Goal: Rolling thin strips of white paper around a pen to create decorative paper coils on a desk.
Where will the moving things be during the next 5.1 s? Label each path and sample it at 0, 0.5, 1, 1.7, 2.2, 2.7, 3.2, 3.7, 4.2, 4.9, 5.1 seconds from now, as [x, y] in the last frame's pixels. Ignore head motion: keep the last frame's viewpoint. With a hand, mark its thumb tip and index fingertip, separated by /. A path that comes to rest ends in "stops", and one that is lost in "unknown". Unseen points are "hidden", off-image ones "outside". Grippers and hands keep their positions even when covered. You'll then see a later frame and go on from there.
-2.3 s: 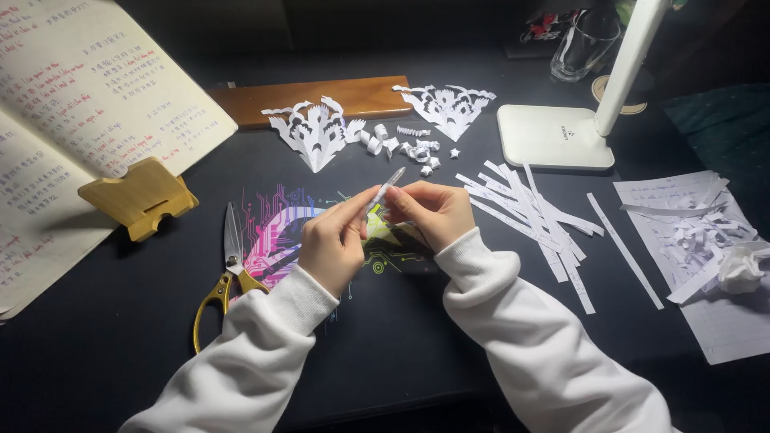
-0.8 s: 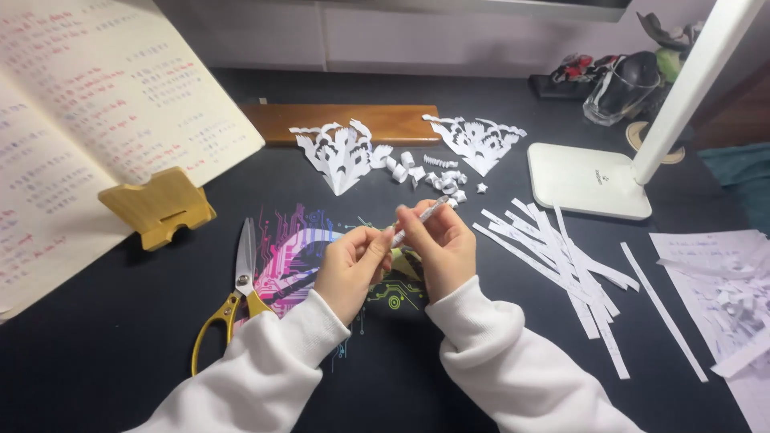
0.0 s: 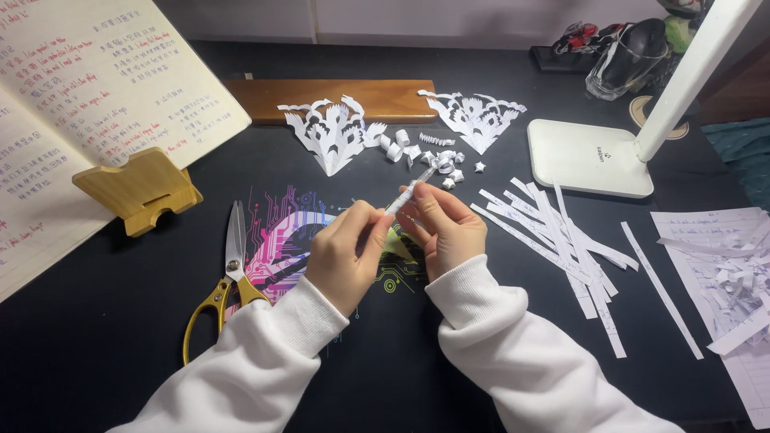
clear pen with blue end: [404, 198] [404, 210] [421, 249] [438, 258] [430, 262] [432, 259] [436, 258] [425, 246] [404, 201] [391, 192] [345, 173]
white paper strip coil: [401, 201] [412, 208] hidden hidden hidden hidden hidden hidden [407, 196] [410, 151] [391, 173]
left hand: [387, 215]/[382, 231] [398, 224]/[387, 236] [414, 257]/[407, 259] [428, 257]/[434, 283] [415, 257]/[424, 281] [430, 265]/[426, 280] [433, 268]/[423, 255] [410, 242]/[421, 272] [385, 218]/[407, 241] [371, 222]/[399, 240] [334, 205]/[365, 212]
right hand: [417, 183]/[414, 186] [426, 184]/[408, 183] [443, 180]/[459, 225] [469, 173]/[491, 219] [462, 185]/[487, 229] [457, 187]/[485, 225] [463, 183]/[493, 224] [471, 162]/[473, 199] [420, 185]/[405, 168] [425, 125]/[439, 108] [498, 94]/[512, 70]

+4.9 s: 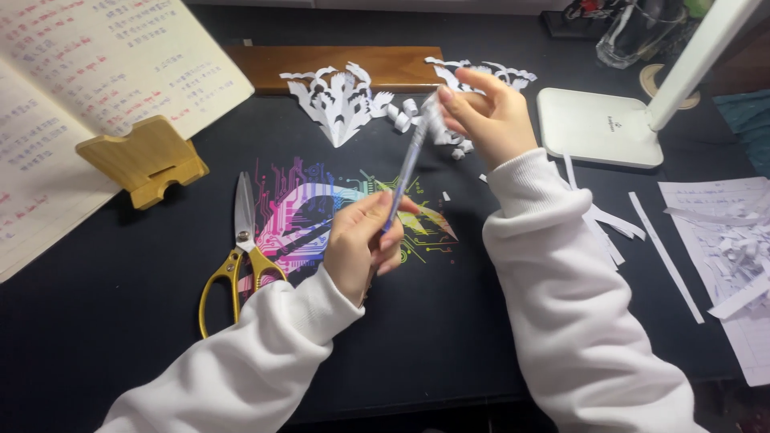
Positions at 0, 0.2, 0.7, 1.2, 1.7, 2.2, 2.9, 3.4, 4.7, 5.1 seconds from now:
clear pen with blue end: [409, 162] [361, 143] [355, 142] [373, 154] [403, 164] [404, 164] [396, 161] [403, 156] [448, 198] [420, 194]
white paper strip coil: [433, 118] [414, 144] stops
white paper strip coil: hidden hidden hidden hidden hidden [573, 200] [629, 182] [402, 171] [415, 172] [440, 133]
left hand: [389, 193]/[417, 212] [351, 176]/[381, 184] [350, 178]/[373, 186] [366, 182]/[390, 189] [397, 193]/[418, 183] [397, 196]/[418, 187] [388, 191]/[408, 179] [370, 188]/[387, 176] [415, 202]/[421, 200] [404, 201]/[415, 193]
right hand: [443, 92]/[454, 75] [521, 58]/[536, 32] [427, 226]/[432, 227] [563, 111]/[557, 95] [594, 177]/[599, 174] [564, 175]/[570, 181] [627, 137]/[641, 140] [416, 174]/[415, 184] [495, 126]/[487, 107] [443, 177]/[413, 172]

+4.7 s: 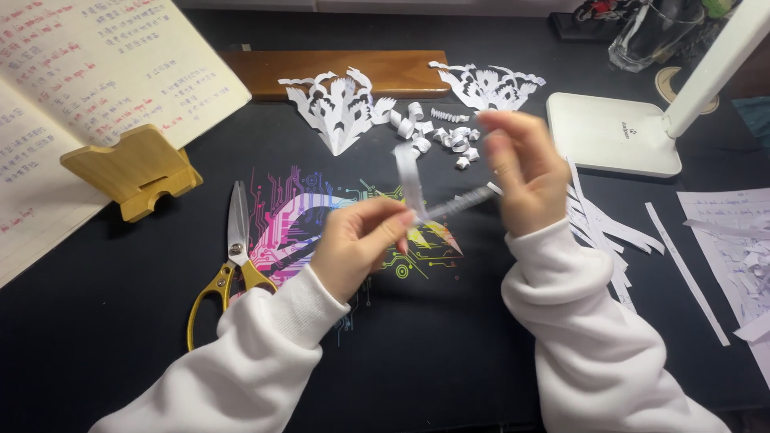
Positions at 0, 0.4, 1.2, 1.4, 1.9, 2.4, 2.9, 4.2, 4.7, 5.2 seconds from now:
clear pen with blue end: [445, 210] [416, 207] [422, 196] [426, 216] [407, 195] [396, 174] [420, 212] [419, 218] [412, 213] [401, 198]
white paper strip coil: [410, 183] [436, 142] [419, 202] [427, 209] [426, 155] [403, 184] [423, 210] [426, 211] [419, 193] [407, 195]
left hand: [410, 215]/[417, 213] [398, 214]/[411, 206] [395, 205]/[405, 209] [406, 218]/[430, 215] [386, 202]/[403, 195] [364, 181]/[386, 170] [401, 216]/[431, 210] [401, 216]/[426, 214] [396, 212]/[417, 197] [381, 206]/[408, 188]
right hand: [495, 134]/[486, 115] [438, 190]/[407, 184] [432, 193]/[431, 191] [431, 189]/[428, 193] [454, 176]/[442, 149] [422, 198]/[426, 177] [435, 186]/[432, 189] [426, 199]/[445, 189] [494, 142]/[480, 144] [421, 194]/[425, 196]

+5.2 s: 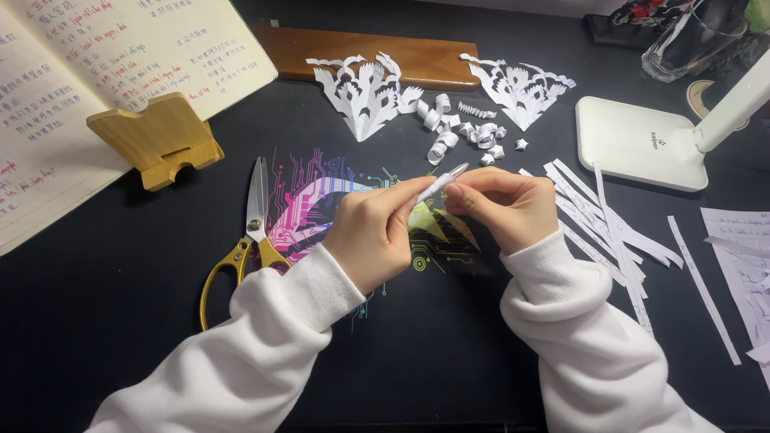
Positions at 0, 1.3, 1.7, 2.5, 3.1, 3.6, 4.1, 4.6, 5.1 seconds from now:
clear pen with blue end: [431, 190] [455, 208] [456, 202] [467, 239] [469, 240] [472, 223] [446, 207] [436, 198] [434, 204]
white paper strip coil: [436, 188] [461, 198] [455, 203] hidden hidden hidden hidden hidden hidden
left hand: [410, 196]/[438, 179] [443, 209]/[453, 224] [446, 206]/[442, 225] [462, 248]/[459, 249] [462, 242]/[449, 265] [451, 232]/[451, 230] [443, 224]/[427, 218] [429, 202]/[420, 215] [426, 203]/[411, 226]
right hand: [449, 187]/[452, 190] [482, 164]/[459, 162] [491, 165]/[470, 176] [520, 154]/[527, 213] [510, 159]/[529, 213] [504, 157]/[521, 199] [482, 138]/[495, 183] [473, 139]/[494, 183] [469, 136]/[490, 178]

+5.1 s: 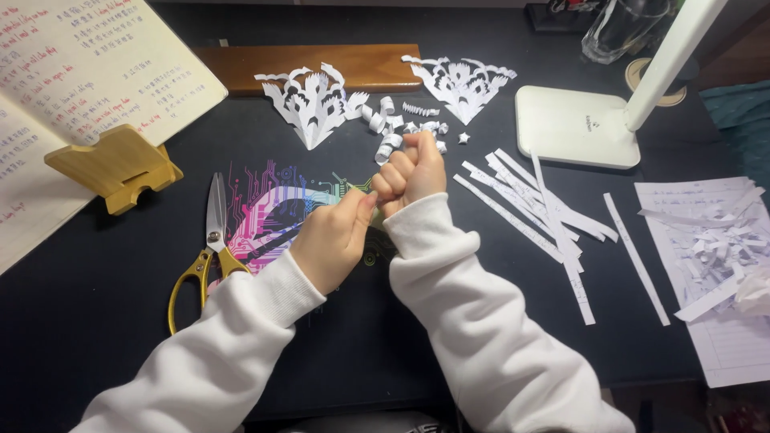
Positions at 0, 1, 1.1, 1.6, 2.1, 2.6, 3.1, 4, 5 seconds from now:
clear pen with blue end: [378, 198] [397, 196] [400, 193] [357, 146] [371, 157] [317, 137] [314, 140] [345, 142] [396, 192]
white paper strip coil: hidden hidden hidden [359, 139] [425, 93] [345, 135] stops
thin white paper strip: hidden hidden hidden hidden hidden hidden [551, 202] [507, 172] [378, 175]
left hand: [369, 199]/[361, 220] [378, 186]/[382, 224] [378, 191]/[380, 233] [333, 166]/[357, 198] [346, 173]/[351, 206] [301, 164]/[305, 195] [299, 155]/[312, 190] [330, 178]/[351, 161] [371, 201]/[386, 196]
right hand: [403, 134]/[426, 171] [413, 113]/[446, 148] [422, 111]/[456, 149] [373, 115]/[354, 113] [409, 103]/[409, 86] [510, 62]/[529, 49] [540, 169]/[555, 169] [481, 107]/[476, 108] [390, 159]/[387, 156]

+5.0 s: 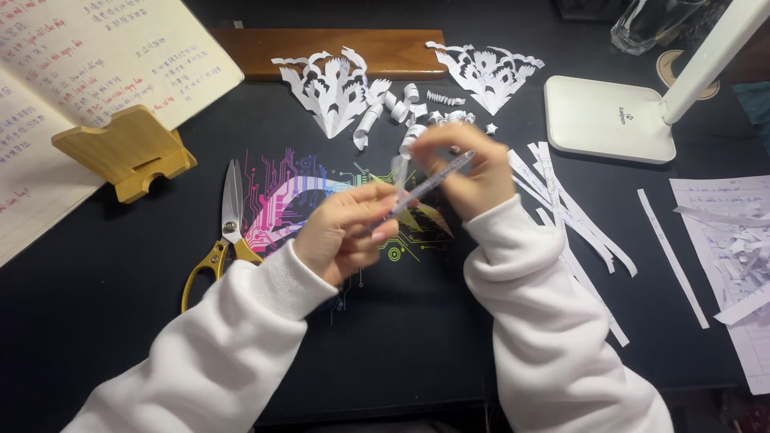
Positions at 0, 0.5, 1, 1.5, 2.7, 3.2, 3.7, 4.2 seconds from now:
clear pen with blue end: [421, 190] [368, 186] [352, 131] [397, 185] [398, 193] [373, 176] [378, 157] [395, 172]
thin white paper strip: [402, 171] [381, 145] [364, 160] [390, 181] [392, 184] [381, 172] [381, 158] [390, 177]
left hand: [393, 199]/[408, 194] [366, 182]/[366, 178] [333, 148]/[340, 151] [380, 186]/[397, 187] [380, 192]/[408, 184] [363, 173]/[378, 166] [354, 162]/[373, 152] [371, 179]/[399, 172]
right hand: [415, 154]/[412, 151] [369, 183]/[374, 165] [390, 180]/[384, 170] [396, 178]/[392, 169] [386, 186]/[387, 175] [368, 181]/[375, 155] [401, 164]/[405, 145] [397, 172]/[405, 157]

